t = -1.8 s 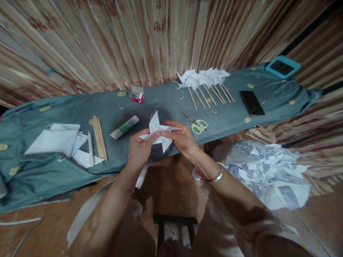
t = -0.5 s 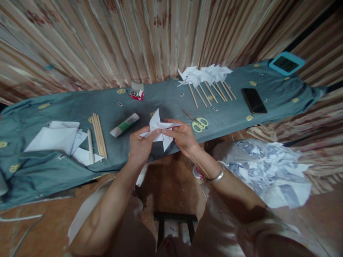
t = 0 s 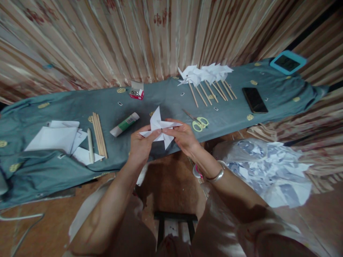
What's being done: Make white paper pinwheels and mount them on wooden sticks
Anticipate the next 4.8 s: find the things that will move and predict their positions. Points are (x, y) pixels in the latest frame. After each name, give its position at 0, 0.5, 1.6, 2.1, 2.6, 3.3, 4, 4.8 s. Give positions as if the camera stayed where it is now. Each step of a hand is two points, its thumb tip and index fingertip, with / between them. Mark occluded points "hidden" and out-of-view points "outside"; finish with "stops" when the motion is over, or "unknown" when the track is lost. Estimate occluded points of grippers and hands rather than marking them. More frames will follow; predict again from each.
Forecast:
white paper pinwheel: (161, 128) (161, 129) (158, 131) (154, 132) (160, 125) (158, 123) stops
wooden stick: (102, 136) (102, 136) (102, 136) (102, 136) (102, 136) (102, 136) (104, 137) (112, 124)
left hand: (164, 130)/(161, 126) (164, 130)/(160, 126) (160, 129)/(157, 127) (156, 131)/(153, 128) (113, 121)/(117, 120) (103, 134)/(101, 129) (105, 134)/(105, 130) (118, 129)/(118, 126)
right hand: (162, 130)/(166, 121) (161, 129)/(162, 123) (157, 132)/(159, 123) (154, 133)/(157, 124) (158, 124)/(161, 120) (156, 122)/(166, 124) (157, 123)/(159, 121) (157, 121)/(162, 119)

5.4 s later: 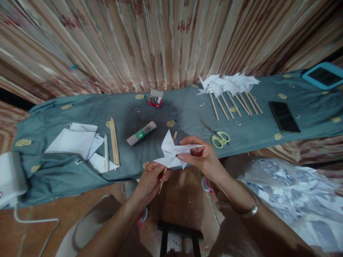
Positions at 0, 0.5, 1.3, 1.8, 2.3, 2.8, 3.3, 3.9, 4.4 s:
white paper pinwheel: (176, 153) (178, 160) (182, 157) (184, 158) (184, 158) (185, 158) (185, 157) (185, 148) (183, 147)
wooden stick: (167, 163) (171, 167) (174, 168) (174, 169) (174, 169) (174, 170) (174, 170) (174, 170) (170, 176)
left hand: (170, 161)/(166, 173) (171, 166)/(171, 176) (175, 166)/(175, 177) (176, 169)/(174, 175) (177, 170)/(172, 176) (178, 171)/(173, 173) stops
right hand: (177, 157)/(181, 145) (189, 164)/(185, 151) (190, 160)/(190, 150) (190, 161)/(191, 150) (190, 161)/(190, 149) (189, 161)/(191, 150) (190, 161)/(192, 149) (186, 151)/(191, 143) (182, 150)/(186, 143)

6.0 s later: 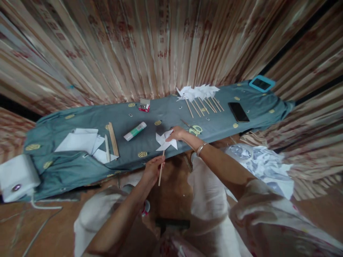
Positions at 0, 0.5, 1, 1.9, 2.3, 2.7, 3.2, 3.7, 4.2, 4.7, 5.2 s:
white paper pinwheel: (166, 141) (165, 140) (165, 140) (165, 140) (165, 139) (167, 135) (168, 129) (171, 125) stops
wooden stick: (162, 163) (165, 163) (165, 163) (166, 163) (166, 162) (167, 160) (167, 154) (170, 147) (168, 144) stops
left hand: (168, 157)/(165, 157) (169, 157)/(166, 158) (168, 159)/(168, 160) (168, 161)/(169, 159) (169, 160)/(168, 158) (169, 156)/(169, 155) (171, 151)/(170, 150) (173, 144)/(174, 144) (171, 140)/(172, 141) stops

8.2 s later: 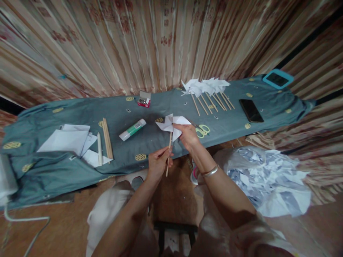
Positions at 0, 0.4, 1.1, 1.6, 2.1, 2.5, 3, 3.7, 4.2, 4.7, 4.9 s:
right hand: (172, 125)/(173, 123) (172, 125)/(174, 126) (172, 125)/(173, 125) (172, 126)/(173, 125) (172, 126)/(173, 124) (172, 124)/(172, 122) (178, 119)/(178, 119) (180, 119)/(185, 122) (176, 123)/(180, 122) (174, 125)/(178, 124) (172, 126)/(177, 125)

